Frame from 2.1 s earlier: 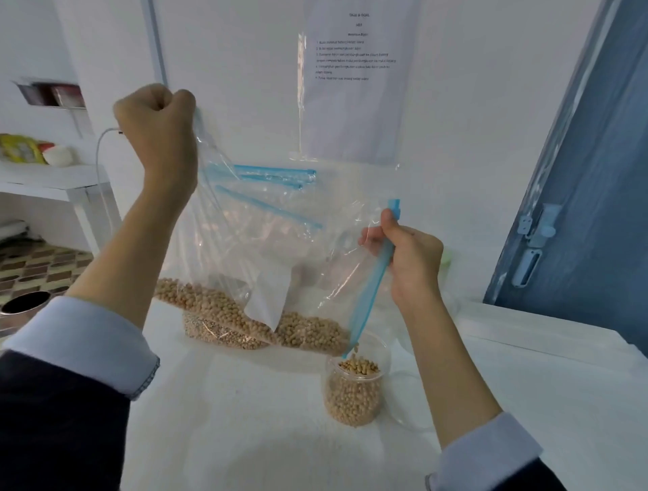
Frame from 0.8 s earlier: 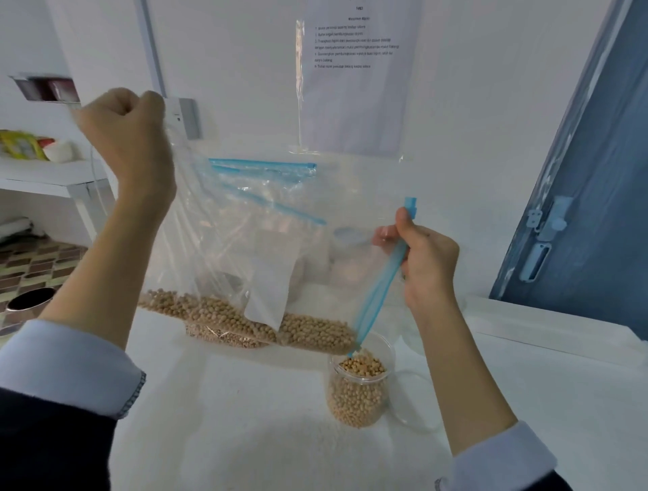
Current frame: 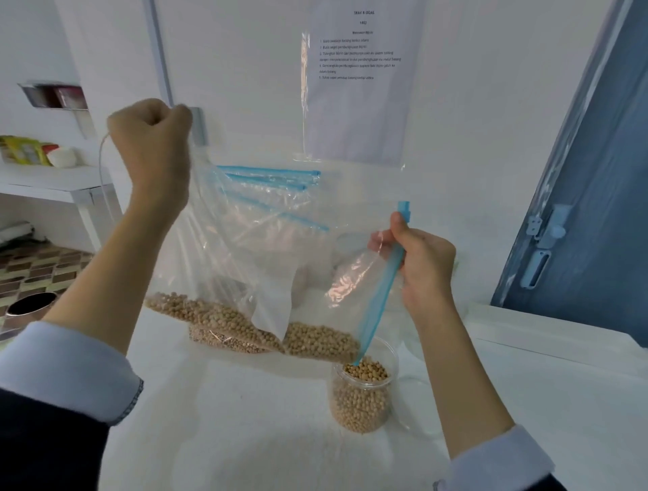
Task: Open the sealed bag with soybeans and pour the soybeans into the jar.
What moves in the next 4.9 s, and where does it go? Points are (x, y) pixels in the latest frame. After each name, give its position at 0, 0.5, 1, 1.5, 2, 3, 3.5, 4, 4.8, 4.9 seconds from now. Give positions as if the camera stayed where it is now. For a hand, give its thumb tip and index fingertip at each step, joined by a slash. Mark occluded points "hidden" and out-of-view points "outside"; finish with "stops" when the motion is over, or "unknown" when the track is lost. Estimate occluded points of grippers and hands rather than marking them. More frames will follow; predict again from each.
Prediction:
clear zip bag of soybeans: (273, 269) (276, 269) (282, 261) (285, 259) (281, 259) (281, 260) (292, 257) (289, 256) (289, 250) (290, 250)
left hand: (183, 121)/(160, 138) (192, 116)/(163, 130) (189, 97)/(158, 110) (187, 96)/(152, 109) (190, 98)/(164, 114) (191, 96)/(157, 109) (198, 101)/(181, 123) (188, 90)/(153, 103) (213, 89)/(201, 101) (225, 116)/(212, 106)
right hand: (395, 214)/(388, 232) (396, 216)/(390, 235) (409, 217)/(400, 236) (408, 216)/(399, 234) (404, 219)/(396, 238) (397, 216)/(391, 234) (412, 218)/(404, 238) (409, 216)/(402, 235) (426, 223)/(414, 239) (426, 227)/(415, 242)

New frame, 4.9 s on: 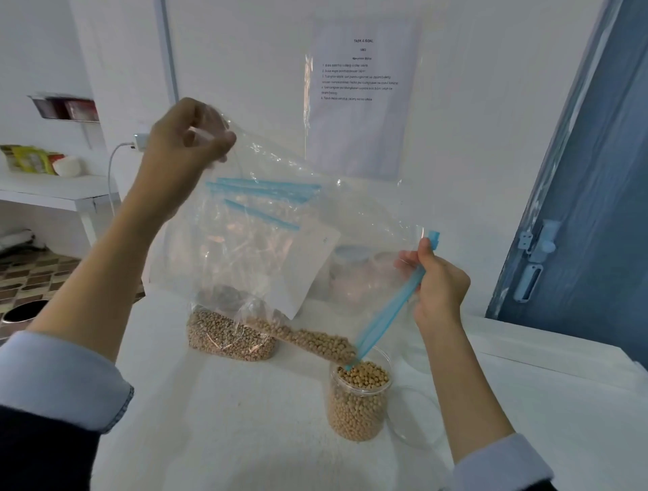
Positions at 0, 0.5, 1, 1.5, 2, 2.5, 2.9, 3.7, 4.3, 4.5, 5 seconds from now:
clear zip bag of soybeans: (292, 258) (301, 256) (306, 260) (311, 260) (311, 257) (320, 253) (324, 254) (328, 251) stops
left hand: (235, 134)/(224, 125) (242, 159)/(227, 128) (231, 137)/(223, 168) (258, 144)/(246, 165) (256, 128)/(244, 157) (269, 122)/(257, 151) (274, 112)/(262, 144) (291, 108)/(275, 139) (299, 107)/(281, 136) stops
right hand: (421, 239)/(409, 252) (429, 243)/(418, 256) (434, 251)/(422, 262) (435, 250)/(423, 263) (434, 251)/(421, 264) (438, 251)/(425, 264) (440, 249)/(429, 261) (440, 255)/(428, 267) (440, 254)/(428, 266) (443, 253)/(432, 264) (444, 251)/(431, 263)

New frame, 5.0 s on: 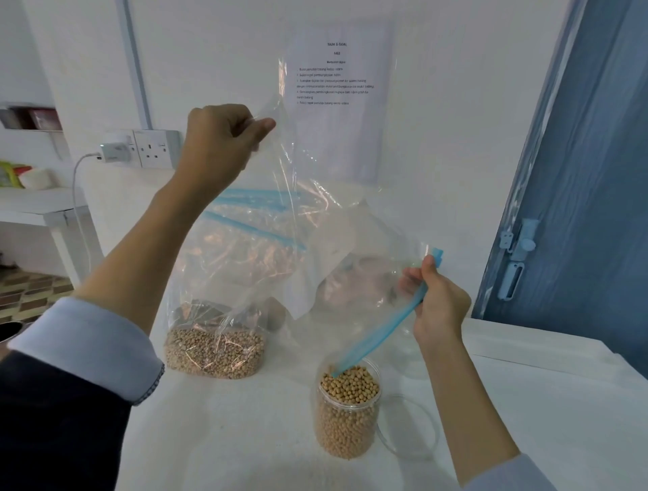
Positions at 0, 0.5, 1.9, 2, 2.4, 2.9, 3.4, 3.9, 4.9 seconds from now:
clear zip bag of soybeans: (309, 258) (308, 260) (312, 264) (316, 267) (318, 263) (318, 270) (319, 267) (316, 261) (312, 256)
left hand: (269, 113)/(253, 144) (271, 118)/(252, 149) (263, 192)/(251, 156) (249, 222)/(245, 184) (259, 176)/(248, 188) (269, 181)/(254, 193) (262, 179)/(248, 193) (256, 178)/(240, 194) (249, 174)/(234, 187)
right hand: (426, 256)/(414, 269) (421, 258)/(411, 271) (421, 273)/(414, 283) (422, 274)/(413, 285) (428, 270)/(418, 280) (405, 298)/(400, 288) (401, 308)/(396, 293) (392, 324)/(383, 304) (394, 293)/(387, 286)

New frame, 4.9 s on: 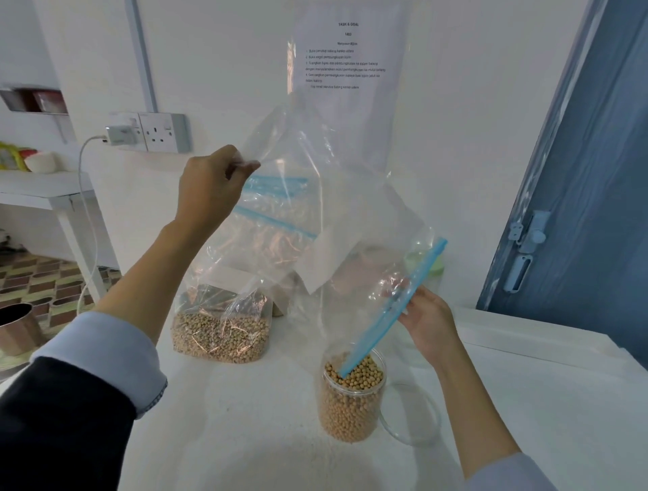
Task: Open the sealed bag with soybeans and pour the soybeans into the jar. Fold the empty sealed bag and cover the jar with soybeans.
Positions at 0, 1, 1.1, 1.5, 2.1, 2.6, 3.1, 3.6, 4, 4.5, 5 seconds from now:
clear zip bag of soybeans: (319, 243) (309, 262) (338, 259) (434, 277) outside outside outside (581, 476) (579, 481) (601, 489) (601, 489)
long white tray: (539, 340) (539, 340) (539, 340) (539, 340) (539, 340) (539, 340) (539, 340) (544, 343) (536, 353) stops
left hand: (257, 158)/(241, 171) (316, 269)/(317, 217) (352, 308)/(347, 240) (393, 215)/(414, 227) (466, 293)/(484, 292) (519, 413)/(492, 382) (507, 395)/(492, 368) (501, 388)/(485, 362) (506, 392)/(481, 384) (470, 338)/(462, 333) (330, 338)/(329, 341)
right hand: (401, 282)/(393, 275) (370, 233)/(369, 228) (379, 236)/(376, 227) (464, 242)/(476, 233) (618, 303)/(624, 324) (633, 423)/outside (569, 379)/(562, 368) (548, 345)/(529, 332) (544, 381)/(522, 361) (484, 355)/(476, 341) (401, 442)/(382, 374)

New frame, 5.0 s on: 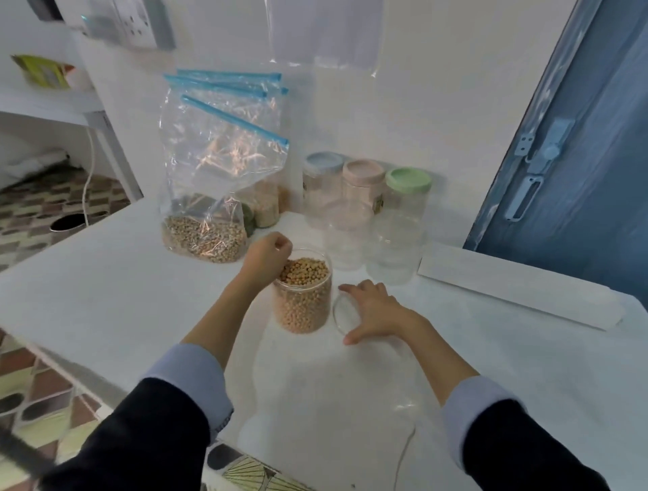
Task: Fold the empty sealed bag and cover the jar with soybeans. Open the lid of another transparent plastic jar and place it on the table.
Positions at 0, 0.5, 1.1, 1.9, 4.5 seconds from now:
clear plastic jar with soybeans: (302, 293) (300, 292) (298, 293) (300, 297) (396, 295)
clear round jar lid: (358, 315) (345, 226) (298, 265) (299, 266) (410, 278)
empty clear plastic jar: (346, 240) (346, 240) (346, 240) (346, 240) (268, 282)
clear round jar lid: (348, 217) (348, 217) (348, 217) (348, 217) (267, 247)
left hand: (287, 242)/(289, 247) (281, 230)/(305, 252) (288, 258)/(305, 252) (278, 261)/(290, 262) (274, 279)/(268, 247)
right hand: (343, 340)/(342, 283) (332, 207)/(376, 211) (296, 294)/(299, 254) (278, 288)/(301, 235) (226, 237)/(257, 229)

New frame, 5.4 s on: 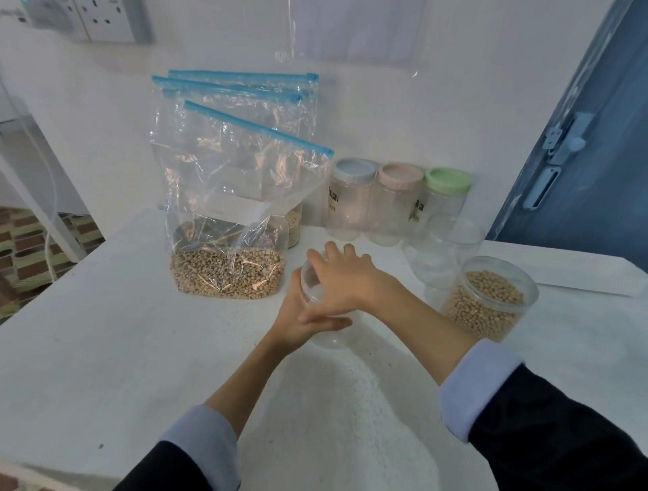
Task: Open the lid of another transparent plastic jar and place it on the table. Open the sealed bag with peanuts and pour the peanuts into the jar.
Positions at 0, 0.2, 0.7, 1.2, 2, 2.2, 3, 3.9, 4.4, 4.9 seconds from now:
clear round jar lid: (332, 278) (329, 259) (385, 296) (382, 305) hidden hidden hidden hidden hidden hidden
clear zip bag of peanuts: (239, 208) (239, 208) (239, 208) (239, 208) (238, 213) (231, 208) (225, 208) (231, 211) (231, 210) (214, 204)
left hand: (351, 323)/(323, 268) (347, 324)/(317, 269) (347, 325)/(316, 267) (346, 332)/(309, 264) (244, 150)/(249, 153) (265, 114)/(268, 105) (258, 101)/(260, 101) (205, 108)/(207, 111) (132, 100)/(141, 105) (122, 79)/(123, 81)
right hand: (296, 305)/(308, 253) (304, 291)/(297, 241) (397, 270)/(399, 262) (394, 301)/(398, 286) (328, 151)/(323, 148) (290, 133)/(285, 134) (275, 111)/(266, 109) (310, 124)/(302, 117) (286, 96)/(289, 101) (210, 80)/(214, 101)

